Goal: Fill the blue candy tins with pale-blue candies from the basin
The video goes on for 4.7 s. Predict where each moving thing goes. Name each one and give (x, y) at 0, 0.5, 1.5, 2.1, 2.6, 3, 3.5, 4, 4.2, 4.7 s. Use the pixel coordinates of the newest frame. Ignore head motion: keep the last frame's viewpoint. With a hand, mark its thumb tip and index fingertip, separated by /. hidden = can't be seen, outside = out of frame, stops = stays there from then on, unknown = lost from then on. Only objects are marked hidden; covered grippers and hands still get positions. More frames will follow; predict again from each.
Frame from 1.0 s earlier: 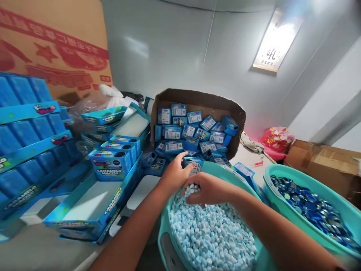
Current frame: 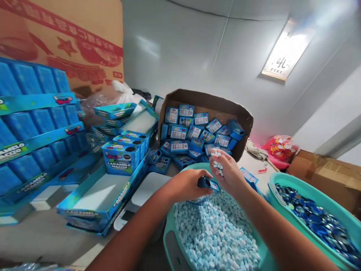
left hand: (213, 192)/(213, 180) (212, 197)/(211, 188) (213, 197)/(208, 182) (213, 198)/(208, 182) (214, 197)/(208, 181) (213, 197)/(208, 181) (213, 194)/(208, 179) (213, 191)/(205, 178) (212, 190)/(205, 176) (212, 188)/(205, 174)
right hand: (212, 156)/(211, 152) (214, 154)/(216, 153) (213, 154)/(214, 155) (215, 154)/(214, 153) (217, 154)/(215, 154) (218, 154)/(218, 156) (219, 154)/(219, 158) (221, 153)/(221, 158) (222, 151)/(220, 156) (224, 150)/(219, 155)

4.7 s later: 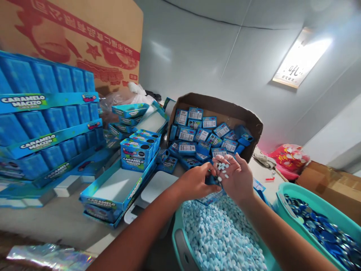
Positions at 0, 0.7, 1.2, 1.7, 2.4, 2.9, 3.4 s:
blue candy tin: (210, 190) (210, 184) (210, 181) (210, 172) (204, 174) (202, 173) (204, 168)
left hand: (221, 191)/(213, 177) (222, 184)/(214, 167) (221, 183)/(212, 166) (215, 169)/(209, 155) (212, 166)/(205, 160) unknown
right hand: (234, 154)/(229, 158) (233, 154)/(222, 158) (234, 155)/(222, 158) (230, 156)/(226, 154) (214, 161)/(211, 163) (212, 159)/(209, 160) (216, 158)/(214, 160)

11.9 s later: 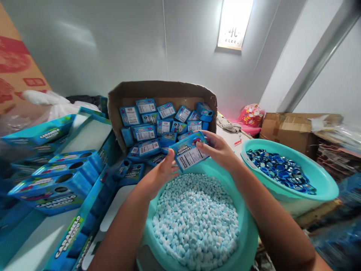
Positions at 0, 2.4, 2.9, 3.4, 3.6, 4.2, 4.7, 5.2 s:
blue candy tin: (191, 151) (177, 143) (139, 160) (140, 162) (131, 171) (131, 169) (125, 174) (128, 174)
right hand: (195, 144)/(193, 134) (184, 138)/(178, 136) (140, 155)/(138, 154) (132, 167)/(137, 164) (120, 182)/(126, 174) (118, 186)/(131, 170) (117, 192)/(125, 178) (116, 195)/(125, 180)

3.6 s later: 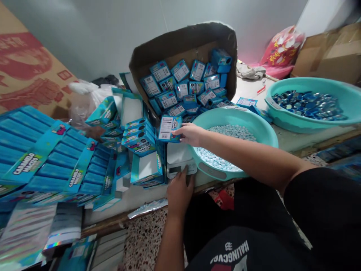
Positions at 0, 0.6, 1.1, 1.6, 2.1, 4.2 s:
blue candy tin: (170, 129) (170, 127) (167, 132) (168, 132) (169, 137) (173, 144)
left hand: (191, 175)/(187, 165) (194, 178)/(186, 166) (193, 178)/(187, 166) (192, 179)/(186, 167) (186, 183)/(187, 170) (140, 193)/(135, 187)
right hand: (171, 132)/(172, 127) (170, 134)/(174, 125) (171, 138)/(172, 130) (172, 140)/(173, 131) (172, 140)/(173, 130) (182, 120)/(178, 116)

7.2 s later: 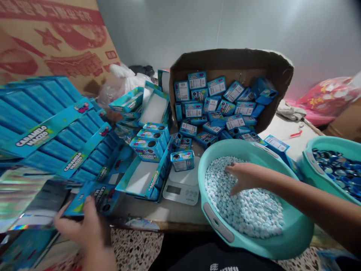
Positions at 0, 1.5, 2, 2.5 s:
flat blue cardboard packaging: (92, 199) (106, 192) (104, 194) (104, 195)
left hand: (94, 198)/(73, 204) (105, 195)/(87, 197) stops

